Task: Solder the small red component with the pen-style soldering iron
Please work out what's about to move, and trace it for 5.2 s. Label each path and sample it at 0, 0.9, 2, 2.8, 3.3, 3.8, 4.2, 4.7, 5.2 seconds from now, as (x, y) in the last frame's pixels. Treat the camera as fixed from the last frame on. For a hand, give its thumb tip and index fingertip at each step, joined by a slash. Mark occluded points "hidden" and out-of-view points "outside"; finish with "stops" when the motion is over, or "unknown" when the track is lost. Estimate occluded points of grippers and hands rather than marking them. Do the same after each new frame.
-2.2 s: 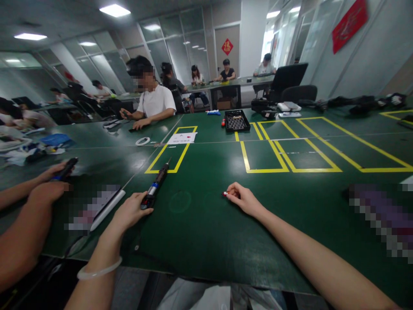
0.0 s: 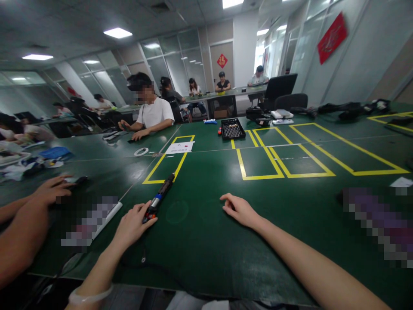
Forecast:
black and blue pen-style soldering iron: (158, 198) (149, 199) (149, 199) (149, 199) (150, 197) (186, 191) (221, 188) (224, 188) (217, 189)
small red component: hidden (194, 201) (224, 202) (223, 204) (222, 206) (221, 207) (223, 204) (220, 205) (192, 211)
left hand: (154, 216)/(151, 202) (193, 204)/(196, 201) (223, 203)/(224, 201) (197, 201)/(196, 189) (144, 221)/(141, 207) (185, 212)/(182, 198) (219, 210)/(218, 195) (224, 210)/(221, 194) (214, 210)/(211, 193)

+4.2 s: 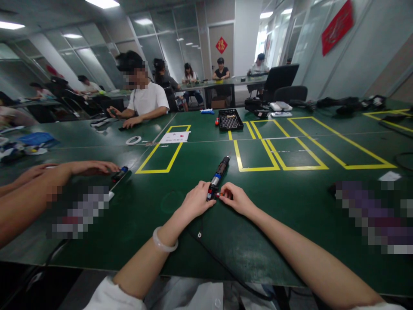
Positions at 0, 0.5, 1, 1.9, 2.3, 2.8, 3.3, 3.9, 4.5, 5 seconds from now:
black and blue pen-style soldering iron: (217, 178) (220, 179) (213, 179) (142, 188) (139, 191) (139, 191) (139, 191) (139, 191) (143, 188) (196, 180)
small red component: (218, 195) (216, 196) (186, 201) (134, 210) (163, 195) (224, 196) (223, 196) (218, 198) stops
left hand: (214, 201)/(213, 186) (219, 200)/(217, 185) (209, 200)/(207, 184) (137, 211)/(133, 201) (165, 198)/(163, 195) (224, 197)/(225, 191) (223, 198)/(224, 196) (179, 196)/(178, 183) (142, 210)/(137, 196) (197, 202)/(192, 188)

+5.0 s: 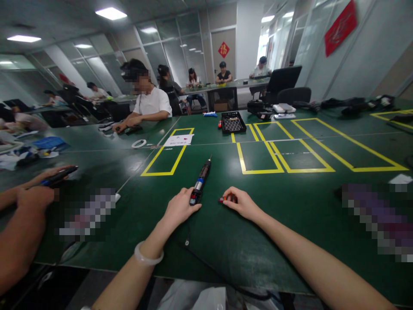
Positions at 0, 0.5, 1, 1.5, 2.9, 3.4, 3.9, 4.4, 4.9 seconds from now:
black and blue pen-style soldering iron: (200, 183) (222, 182) (223, 181) (201, 183) (145, 194) (145, 194) (145, 194) (145, 194) (149, 193)
small red component: (221, 201) (220, 200) (220, 200) hidden (207, 202) (222, 200) (223, 198) (222, 202) (221, 202)
left hand: (200, 204)/(196, 190) (221, 206)/(218, 191) (222, 202)/(219, 186) (197, 203)/(194, 187) (206, 200)/(210, 200) (223, 197)/(222, 198) (224, 202)/(224, 200) (162, 201)/(152, 184) (151, 214)/(145, 201)

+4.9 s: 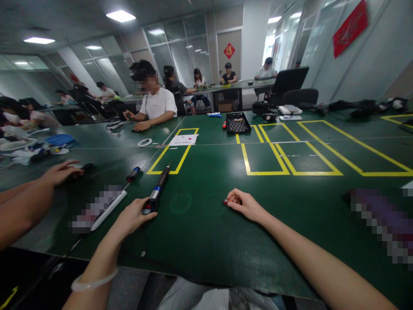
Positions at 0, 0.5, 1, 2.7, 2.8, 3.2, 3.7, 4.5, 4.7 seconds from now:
black and blue pen-style soldering iron: (156, 190) (208, 183) (230, 184) (148, 190) stops
left hand: (156, 211)/(150, 199) (208, 206)/(204, 193) (226, 209)/(224, 192) (142, 206)/(138, 206) unknown

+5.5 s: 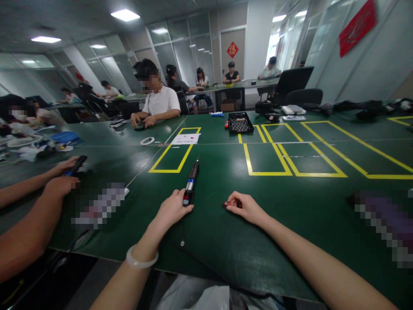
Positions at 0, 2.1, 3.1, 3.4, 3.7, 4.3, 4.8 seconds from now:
black and blue pen-style soldering iron: (191, 183) hidden (154, 186) (154, 186) (154, 186) (172, 185) (183, 184)
small red component: (226, 204) hidden (227, 201) (232, 197) (229, 198) (226, 202) (225, 205)
right hand: (227, 208)/(229, 206) (231, 205)/(229, 206) (230, 202)/(230, 200) (233, 194)/(235, 202) (231, 201)/(232, 196) (228, 205)/(228, 202) (227, 208)/(229, 205)

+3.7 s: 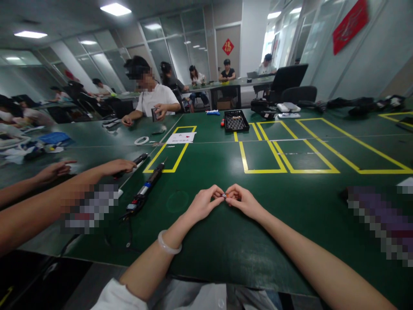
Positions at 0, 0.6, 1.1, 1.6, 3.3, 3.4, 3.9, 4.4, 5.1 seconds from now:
black and blue pen-style soldering iron: (146, 188) (165, 185) (178, 184) (224, 184) hidden (140, 186) stops
small red component: (225, 196) (221, 201) (220, 203) (221, 202) hidden (133, 204) (185, 188) (223, 198) (225, 195)
right hand: (226, 200)/(227, 195) (224, 204)/(224, 201) (222, 206)/(224, 204) (224, 205)/(227, 203) (225, 205)/(225, 208) (225, 205)/(225, 208) (225, 204)/(225, 207) (225, 199)/(226, 198) (226, 198)/(227, 194)

